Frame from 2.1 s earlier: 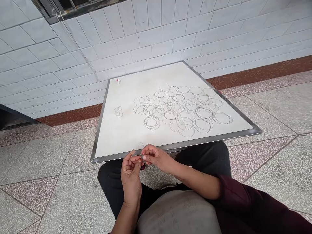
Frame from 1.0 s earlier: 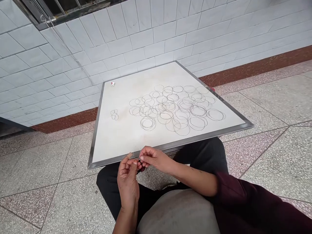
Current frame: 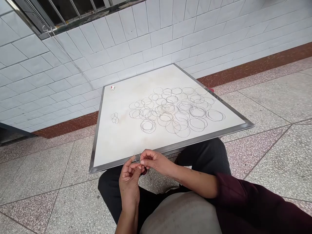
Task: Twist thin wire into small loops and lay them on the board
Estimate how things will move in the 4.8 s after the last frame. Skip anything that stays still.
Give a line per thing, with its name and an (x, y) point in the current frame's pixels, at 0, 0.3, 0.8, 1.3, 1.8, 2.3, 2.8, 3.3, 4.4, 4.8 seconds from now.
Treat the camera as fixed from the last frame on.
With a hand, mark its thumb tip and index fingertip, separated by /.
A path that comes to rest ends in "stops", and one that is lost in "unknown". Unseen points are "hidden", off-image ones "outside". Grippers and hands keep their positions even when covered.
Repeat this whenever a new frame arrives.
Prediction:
right hand: (140, 163)/(142, 162) (139, 163)/(142, 162) (139, 164)/(142, 163) (140, 169)/(139, 166) (142, 170)/(139, 167) (144, 166)/(139, 167) (142, 166)/(140, 169) (144, 166)/(143, 170) (144, 163)/(142, 166) (145, 163)/(143, 165)

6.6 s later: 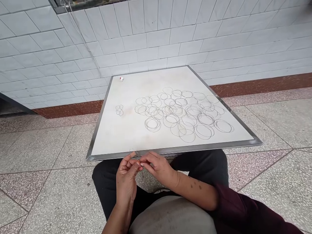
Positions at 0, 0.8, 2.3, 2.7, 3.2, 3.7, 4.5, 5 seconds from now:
left hand: (139, 161)/(134, 154) (137, 161)/(132, 153) (142, 165)/(137, 153) (142, 165)/(137, 152) (144, 167)/(138, 152) (145, 165)/(139, 152) (142, 163)/(135, 151) (142, 162)/(138, 152)
right hand: (142, 163)/(140, 164) (142, 167)/(138, 162) (145, 166)/(142, 169) (144, 166)/(142, 168) (142, 163)/(144, 168) (143, 163)/(141, 165) (145, 158)/(144, 147) (142, 161)/(142, 153)

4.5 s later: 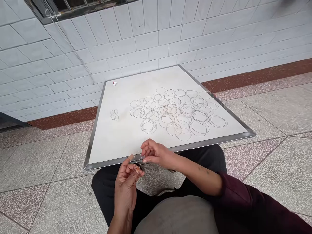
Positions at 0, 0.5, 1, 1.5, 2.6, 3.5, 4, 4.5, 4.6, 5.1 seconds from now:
thin silver wire piece: (138, 161) (137, 161) (137, 161) (137, 160) (135, 160) (117, 141) (122, 121) (123, 122) (123, 122) (99, 124)
left hand: (139, 168)/(132, 156) (139, 166)/(134, 157) (134, 164)/(133, 158) (136, 165)/(135, 159) (136, 163)/(133, 157) (115, 137)/(115, 134) (121, 118)/(122, 117) (122, 121)/(123, 120) (122, 120)/(123, 119) (99, 122)/(96, 121)
right hand: (142, 163)/(141, 151) (140, 165)/(139, 157) (139, 164)/(139, 157) (138, 164)/(139, 157) (138, 159)/(139, 158) (133, 150)/(133, 152) (125, 119)/(127, 120) (125, 123)/(125, 123) (125, 123)/(126, 124) (120, 123)/(117, 122)

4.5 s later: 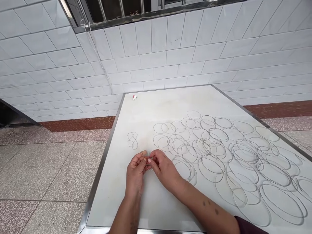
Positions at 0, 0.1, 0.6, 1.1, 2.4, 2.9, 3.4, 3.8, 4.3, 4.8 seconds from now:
thin silver wire piece: (148, 158) (147, 157) (115, 158) (113, 156) (118, 156) (124, 156) (132, 158) (133, 160) (134, 156) (135, 155)
figure-eight wire loop: (134, 140) (134, 140) (134, 140) (147, 141) (138, 142) stops
left hand: (147, 157)/(147, 152) (147, 157)/(147, 152) (116, 156)/(111, 153) (112, 154)/(109, 150) (118, 155)/(117, 151) (123, 155)/(122, 151) (130, 156)/(129, 151) (133, 157)/(131, 150) (132, 157)/(129, 151) (133, 158)/(128, 150)
right hand: (151, 160)/(150, 160) (151, 160)/(151, 160) (141, 155)/(137, 152) (143, 151)/(140, 154) (140, 156)/(137, 149) (138, 152)/(135, 155) (135, 157)/(135, 157) (135, 155)/(135, 156) (134, 155)/(134, 158) (133, 156)/(135, 159)

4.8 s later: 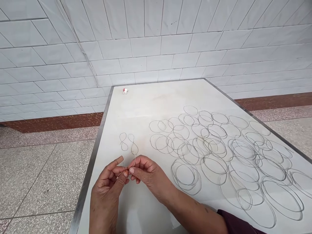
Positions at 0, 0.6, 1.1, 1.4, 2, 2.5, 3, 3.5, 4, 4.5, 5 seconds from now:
thin silver wire piece: (131, 166) (129, 168) (130, 171) (129, 172) (123, 169) (123, 170) (123, 169) (122, 172) (123, 171) (120, 172) (125, 167)
left hand: (128, 170)/(121, 158) (129, 172)/(121, 158) (127, 172)/(122, 158) (124, 171)/(120, 159) (117, 169)/(113, 158) (119, 169)/(113, 157) (122, 169)/(115, 158) (125, 170)/(120, 158) (125, 171)/(121, 158) (124, 172)/(117, 155) (123, 169)/(108, 154)
right hand: (129, 169)/(131, 170) (131, 168)/(131, 156) (134, 167)/(133, 163) (134, 167)/(134, 166) (129, 176)/(128, 166) (129, 177)/(128, 168) (130, 175)/(129, 169) (130, 176)/(127, 169) (130, 180)/(125, 170) (133, 168)/(134, 167) (137, 159)/(134, 165)

